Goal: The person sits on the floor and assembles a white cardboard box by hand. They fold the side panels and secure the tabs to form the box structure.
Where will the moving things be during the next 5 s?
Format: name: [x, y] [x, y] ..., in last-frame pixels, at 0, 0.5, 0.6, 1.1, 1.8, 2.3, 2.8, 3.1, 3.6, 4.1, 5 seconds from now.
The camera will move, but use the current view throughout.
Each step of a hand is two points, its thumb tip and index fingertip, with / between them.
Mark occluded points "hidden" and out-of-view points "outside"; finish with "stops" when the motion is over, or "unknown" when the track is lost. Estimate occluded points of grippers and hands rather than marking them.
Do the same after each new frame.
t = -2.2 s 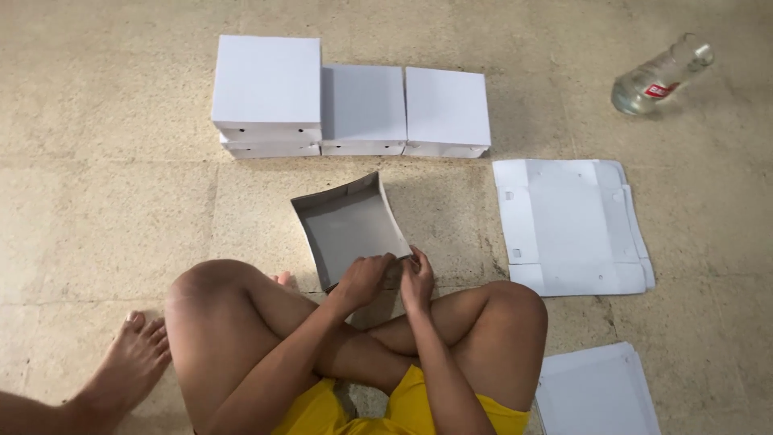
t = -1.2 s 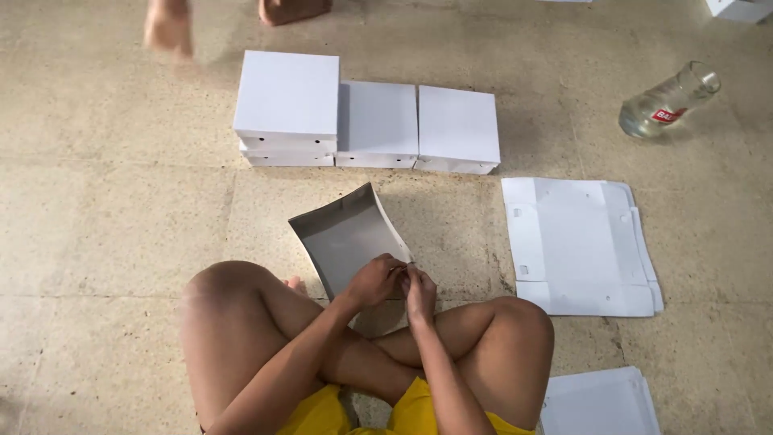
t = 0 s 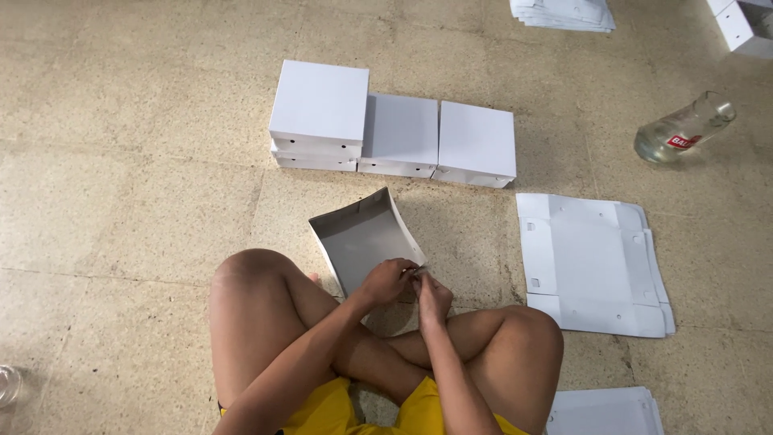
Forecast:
open white cardboard box with gray interior: [367, 245] [363, 247] [363, 247] [366, 248] [370, 249] [387, 255] [399, 244] [410, 241] stops
left hand: [412, 270]/[416, 270] [408, 272]/[413, 268] [409, 272]/[415, 269] [412, 271]/[421, 266] [415, 280]/[427, 270] [420, 296]/[435, 288] [381, 293]/[379, 281] [370, 276]/[368, 274] [366, 277]/[371, 277] [381, 286]/[378, 220] [374, 281]/[365, 247]
right hand: [420, 272]/[419, 272] [422, 273]/[418, 276] [423, 274]/[419, 278] [419, 270]/[418, 274] [423, 271]/[422, 274] [432, 305]/[437, 277] [436, 285]/[439, 284] [439, 283]/[441, 281] [438, 284]/[443, 280] [436, 284]/[476, 256] [427, 279]/[444, 254]

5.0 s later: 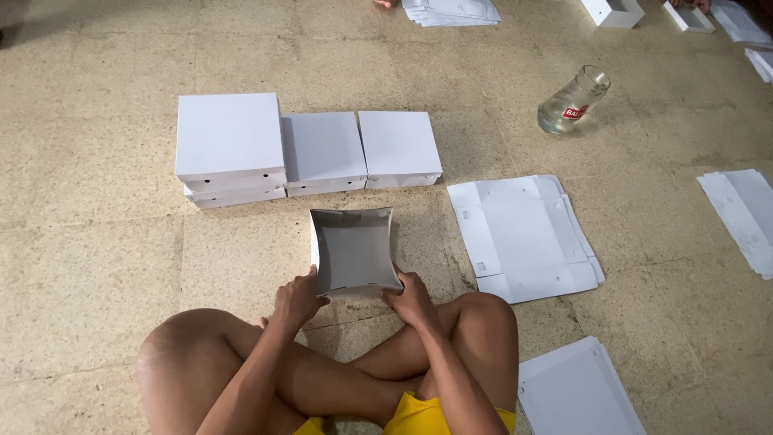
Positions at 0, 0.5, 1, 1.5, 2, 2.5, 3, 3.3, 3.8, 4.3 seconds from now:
open white cardboard box with gray interior: [354, 253] [355, 259] [354, 255] [352, 258] [350, 262] [348, 252] [332, 261] [342, 263] [344, 264] [353, 254]
left hand: [326, 305]/[310, 272] [325, 293]/[318, 275] [326, 300]/[311, 268] [325, 300]/[311, 274] [324, 299]/[314, 274] [313, 293]/[294, 291] [321, 285]/[306, 298] [328, 285]/[307, 295] [326, 302]/[316, 279] [324, 288]/[308, 277]
right hand: [377, 289]/[389, 260] [378, 289]/[386, 288] [372, 296]/[389, 260] [372, 299]/[384, 265] [374, 298]/[378, 286] [386, 297]/[398, 280] [397, 302]/[391, 305] [379, 299]/[401, 258] [380, 294]/[380, 273] [382, 293]/[389, 273]

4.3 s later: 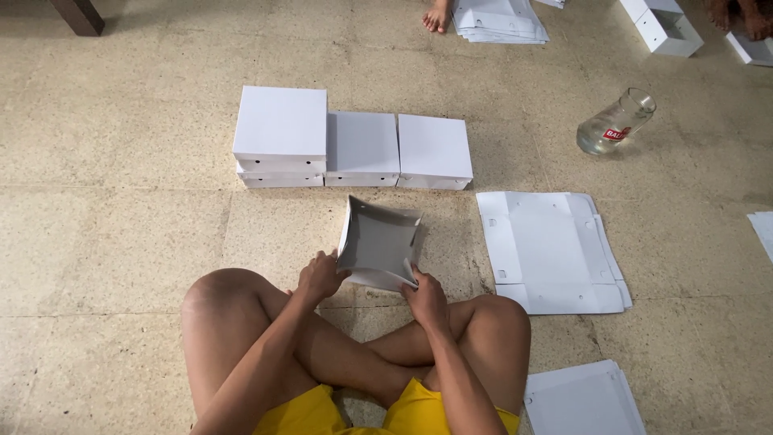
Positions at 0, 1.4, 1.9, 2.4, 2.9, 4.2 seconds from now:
left hand: [349, 270]/[336, 259] [340, 273]/[341, 267] [337, 275]/[337, 267] [343, 274]/[333, 261] [347, 256]/[325, 273] [350, 280]/[329, 247]
right hand: [402, 282]/[411, 265] [398, 282]/[403, 281] [395, 284]/[399, 279] [397, 274]/[413, 259] [411, 282]/[413, 263] [389, 281]/[405, 262]

